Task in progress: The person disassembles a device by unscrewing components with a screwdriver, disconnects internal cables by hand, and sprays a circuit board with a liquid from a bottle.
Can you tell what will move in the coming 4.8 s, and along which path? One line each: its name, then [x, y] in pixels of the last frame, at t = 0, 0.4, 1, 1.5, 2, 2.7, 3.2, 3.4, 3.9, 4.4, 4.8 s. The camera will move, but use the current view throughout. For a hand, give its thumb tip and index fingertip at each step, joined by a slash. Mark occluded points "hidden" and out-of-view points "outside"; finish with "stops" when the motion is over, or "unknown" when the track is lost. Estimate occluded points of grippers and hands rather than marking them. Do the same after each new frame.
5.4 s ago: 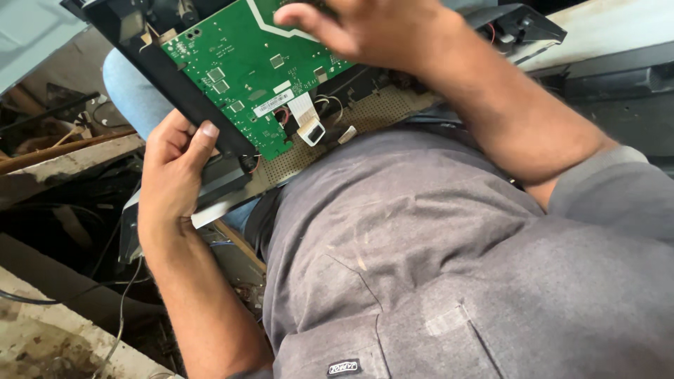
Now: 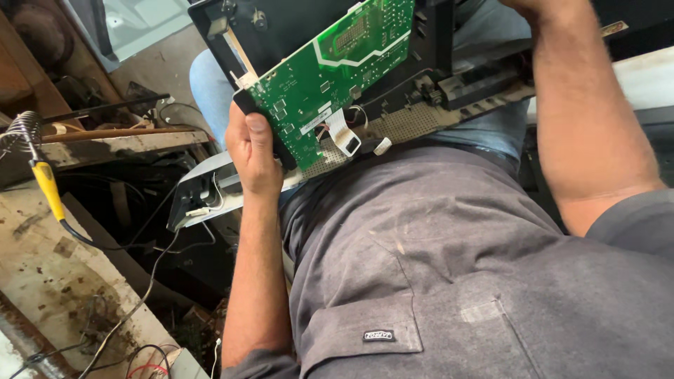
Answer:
green circuit board: [326, 76] [327, 72] [331, 74] [330, 72] [326, 83] [406, 96] [420, 119] [424, 128] [424, 166] [441, 157] [446, 158]
left hand: [253, 118]/[267, 89] [259, 111]/[276, 97] [260, 106]/[275, 95] [261, 107]/[277, 95] [253, 115]/[272, 102] [414, 211]/[363, 179] [433, 245]/[362, 213] [426, 272]/[355, 224] [391, 281]/[344, 243] [396, 291]/[340, 251] [404, 294]/[343, 248]

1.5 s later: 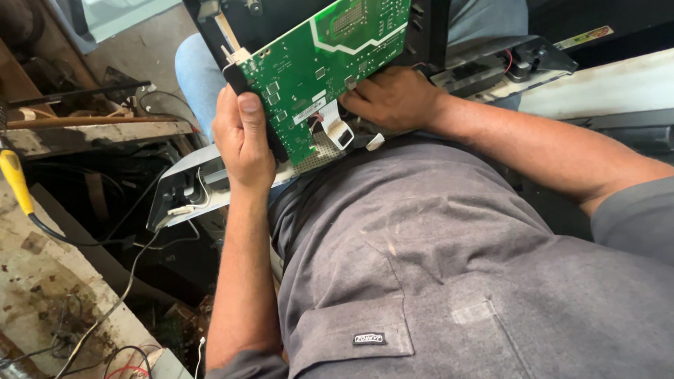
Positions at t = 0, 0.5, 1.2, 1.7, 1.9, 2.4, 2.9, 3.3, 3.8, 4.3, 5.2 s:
green circuit board: [321, 63] [317, 75] [400, 91] [413, 115] [418, 125] [417, 164] [433, 155] [438, 157] [426, 158] [413, 174] [326, 104]
black plastic TV back cover: [290, 16] [290, 16] [290, 16] [290, 16] [290, 16] [290, 16] [290, 16] [290, 16] [290, 16] [290, 16] [345, 28]
left hand: [248, 97]/[264, 85] [239, 106]/[260, 92] [406, 210]/[354, 176] [424, 246]/[353, 211] [417, 274]/[345, 224] [381, 282]/[333, 243] [386, 294]/[329, 251] [395, 297]/[332, 248] [360, 132]/[354, 109] [374, 117]/[363, 87] [325, 115]/[325, 102]
right hand: [356, 109]/[346, 95] [348, 123]/[335, 109] [460, 57]/[474, 21] [488, 3]/outside [507, 4]/outside [530, 41]/[557, 45] [571, 19]/[586, 36] [585, 10]/[591, 22] [556, 11]/[557, 35] [542, 47]/[558, 71] outside

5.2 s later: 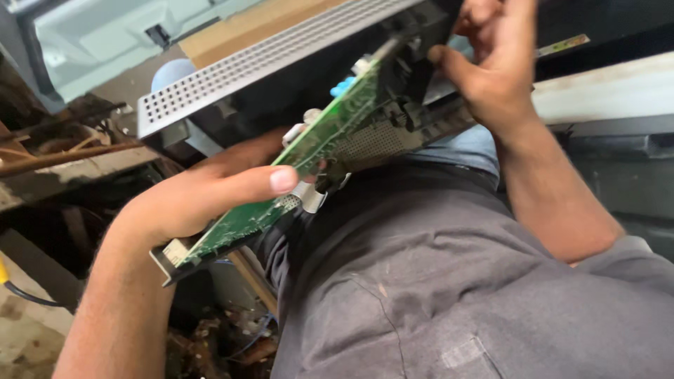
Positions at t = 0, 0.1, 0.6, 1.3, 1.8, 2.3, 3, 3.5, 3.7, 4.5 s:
green circuit board: [295, 158] [301, 166] [362, 173] [332, 154] [327, 128] [329, 136] [328, 132] [337, 132] [337, 132] [331, 124]
black plastic TV back cover: [305, 95] [304, 91] [268, 89] stops
black power cord: [388, 48] [388, 48] [411, 60] hidden hidden [414, 49] [419, 31] [409, 70] [419, 62] [423, 45]
left hand: [293, 181]/[296, 147] [311, 189]/[302, 142] [388, 198]/[328, 134] [371, 148]/[287, 93] [360, 130]/[281, 79] [361, 171]/[289, 129] [306, 132]/[295, 108] [324, 118]/[297, 104] [321, 114]/[299, 105] [308, 96]/[293, 97]
right hand: [430, 52]/[471, 22] [425, 56]/[445, 15] [415, 48]/[426, 29] [369, 103]/[356, 61] [344, 96]/[358, 44] [354, 137]/[401, 114] [359, 125]/[386, 93] [369, 128]/[395, 90] [389, 126]/[427, 83] [412, 107]/[456, 55]

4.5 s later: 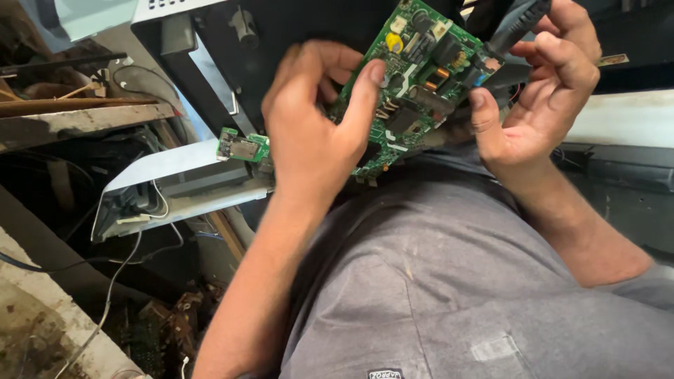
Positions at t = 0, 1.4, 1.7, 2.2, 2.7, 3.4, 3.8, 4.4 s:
green circuit board: [395, 105] [387, 114] [396, 109] [385, 98] [393, 128] [379, 222] [363, 231] [363, 226]
black power cord: [518, 23] [524, 16] [512, 12] [494, 1] outside [503, 211] [480, 240] [479, 240]
left hand: [374, 66]/[354, 65] [347, 170]/[342, 139] [428, 166]/[405, 95] [443, 103]/[394, 10] [449, 130]/outside [417, 280]/[411, 158] [470, 292]/[403, 153] [464, 280]/[404, 158]
right hand: [476, 98]/[552, 40] [529, 44]/[562, 13] [508, 44]/[496, 30] [500, 17]/outside [503, 30]/[480, 18] [478, 237]/[480, 208] [479, 261]/[473, 235] [476, 259]/[483, 234]

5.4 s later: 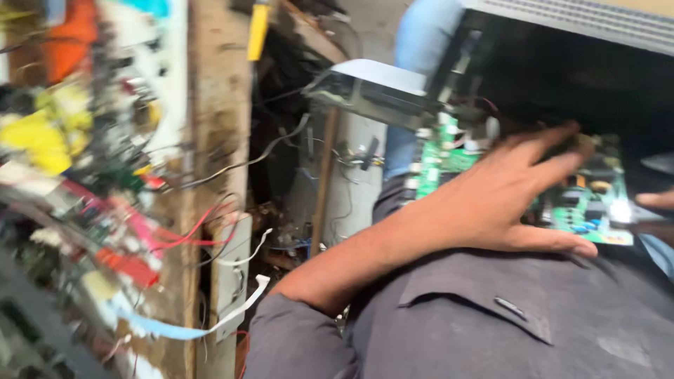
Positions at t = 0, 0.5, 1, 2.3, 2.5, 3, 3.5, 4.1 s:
green circuit board: [516, 184] [509, 184] [509, 196] [526, 184] [525, 185] [524, 183] [554, 183] [534, 156]
small spray bottle of blue liquid: [142, 13] [251, 59] [403, 124] [558, 229] [557, 231] [566, 231] [538, 193] [531, 191]
black power cord: [651, 214] [659, 219] [615, 244] [603, 239] [603, 238] [606, 232] [590, 185] [597, 114]
right hand: [590, 233]/[603, 207] [620, 222]/[640, 198] [631, 236]/[659, 244] [604, 228]/[635, 235] [604, 227]/[634, 236] [610, 221]/[639, 232] [602, 178]/[607, 174] [574, 119]/[590, 104]

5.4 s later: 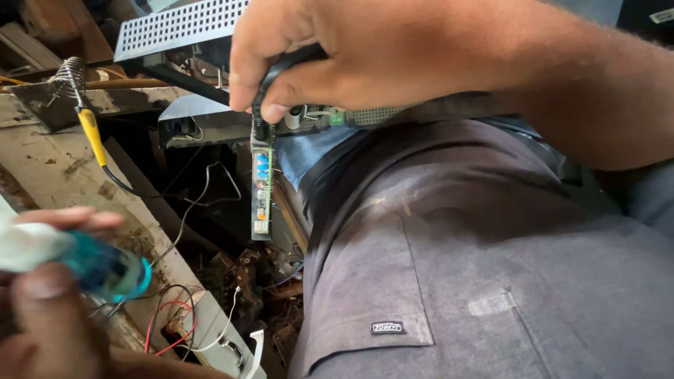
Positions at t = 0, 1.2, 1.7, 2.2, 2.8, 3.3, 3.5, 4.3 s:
green circuit board: [262, 174] [297, 159] [324, 159] [343, 159] [347, 154] [348, 163] [343, 166] [348, 163]
black power cord: [276, 72] [365, 108] [423, 145] [457, 139] [459, 147] [464, 156] [466, 165] [469, 154]
left hand: [99, 250]/[55, 187] [16, 242]/outside unknown
right hand: [260, 119]/[238, 101] [382, 100]/[353, 87] [436, 141]/[418, 131] [463, 157]/[435, 129] [457, 164]/[448, 142] [467, 177]/[455, 151] [472, 182]/[459, 159] [461, 170]/[458, 145]

